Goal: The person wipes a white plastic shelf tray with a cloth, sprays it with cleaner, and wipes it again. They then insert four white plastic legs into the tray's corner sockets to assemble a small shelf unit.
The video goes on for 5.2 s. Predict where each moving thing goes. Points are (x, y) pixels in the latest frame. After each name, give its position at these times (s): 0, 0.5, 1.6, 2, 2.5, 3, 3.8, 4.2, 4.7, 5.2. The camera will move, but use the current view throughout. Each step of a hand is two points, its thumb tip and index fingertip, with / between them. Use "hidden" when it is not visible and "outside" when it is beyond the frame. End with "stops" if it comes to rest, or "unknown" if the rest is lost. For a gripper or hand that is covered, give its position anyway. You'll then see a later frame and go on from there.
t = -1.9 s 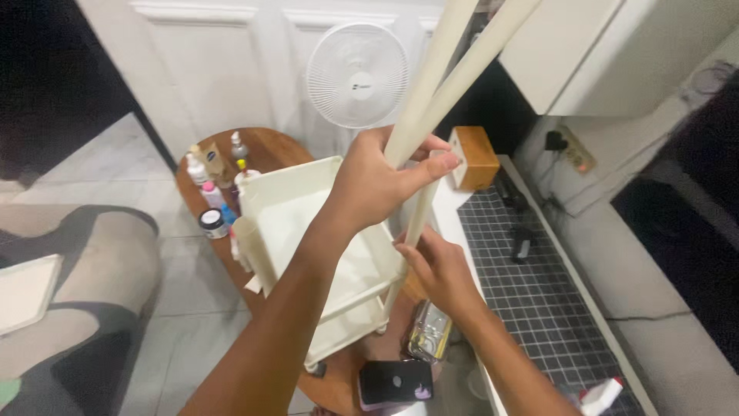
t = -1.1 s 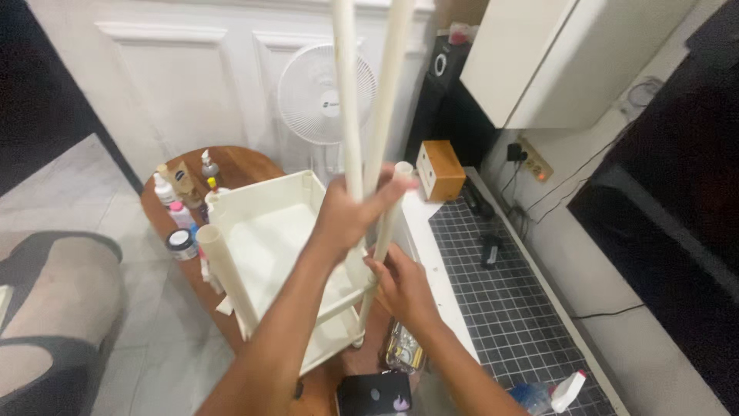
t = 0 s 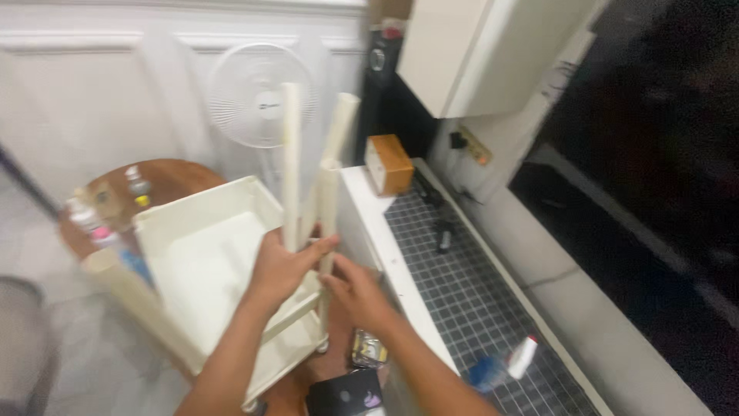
white plastic tube leg: (329, 162) (327, 164) (327, 178) (290, 220) (404, 385) (240, 413) (99, 174) (166, 127) (167, 125) (189, 139)
white plastic tube leg with yellow stain: (291, 170) (290, 169) (285, 181) (257, 241) (357, 381) (197, 391) outside (46, 189) (159, 138) (187, 138)
left hand: (332, 240)/(323, 235) (334, 239)/(327, 236) (324, 248)/(318, 238) (296, 302)/(298, 284) outside outside outside (39, 232)/(56, 237) (144, 184)/(142, 192) (148, 175)/(173, 175)
right hand: (319, 275)/(314, 255) (321, 275)/(321, 256) (316, 285)/(319, 260) (347, 320)/(364, 298) outside/(356, 405) outside (22, 174)/(44, 182) (109, 127)/(124, 135) (126, 125)/(138, 127) (141, 134)/(153, 138)

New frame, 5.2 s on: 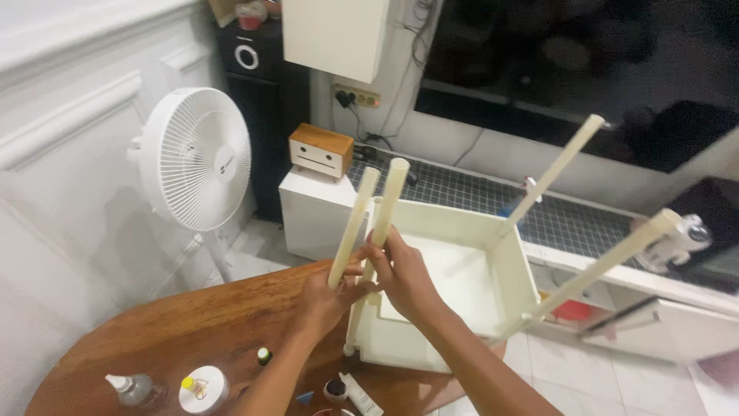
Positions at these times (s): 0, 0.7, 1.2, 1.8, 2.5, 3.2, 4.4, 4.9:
white plastic tiered shelf unit: (445, 283) (445, 283) (445, 283) (445, 283) (428, 287) (421, 272) (456, 269) (478, 271)
white plastic tube leg: (552, 173) (552, 173) (552, 173) (552, 173) (552, 173) (512, 149) (428, 125) (413, 125)
white plastic tube leg: (383, 220) (376, 225) (378, 224) (376, 219) (375, 222) (396, 236) (591, 263) (591, 252)
white plastic tube leg with yellow stain: (352, 228) (347, 242) (354, 244) (352, 241) (352, 241) (370, 253) (414, 172) (431, 196)
left hand: (373, 286)/(362, 273) (364, 292)/(359, 275) (359, 289)/(354, 277) (360, 281)/(360, 271) (366, 289)/(351, 273) (385, 300)/(364, 286) (428, 222)/(430, 223) (457, 245)/(454, 246)
right hand: (370, 248)/(369, 245) (353, 270)/(352, 256) (351, 268)/(350, 254) (349, 258)/(352, 248) (364, 317)/(377, 297) (415, 314)/(451, 309) (499, 278)/(491, 258) (527, 326)/(512, 331)

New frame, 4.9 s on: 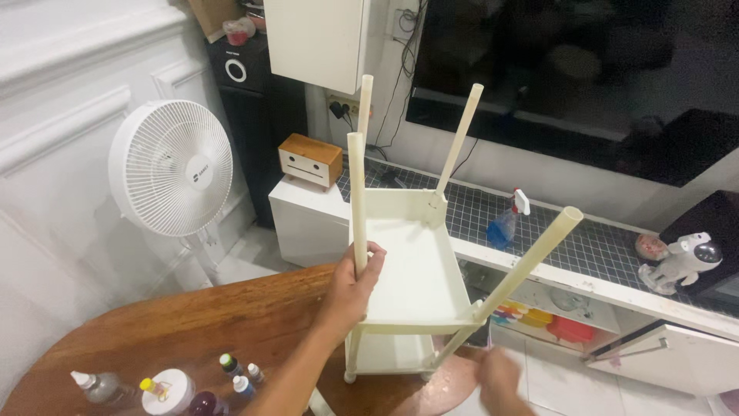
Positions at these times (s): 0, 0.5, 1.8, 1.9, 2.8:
white plastic tiered shelf unit: (404, 277) (404, 277) (371, 280) (368, 279) (381, 286)
white plastic tube leg with yellow stain: (358, 205) (364, 223) (369, 258) (367, 256) (367, 266)
left hand: (381, 256)/(383, 256) (379, 274)/(386, 274) (357, 323)/(348, 312) (356, 323)/(348, 315) (363, 330)/(353, 317)
right hand: (493, 344)/(480, 348) (382, 269)/(382, 249) (342, 277)/(344, 276) (341, 279)/(342, 278) (343, 301)/(341, 283)

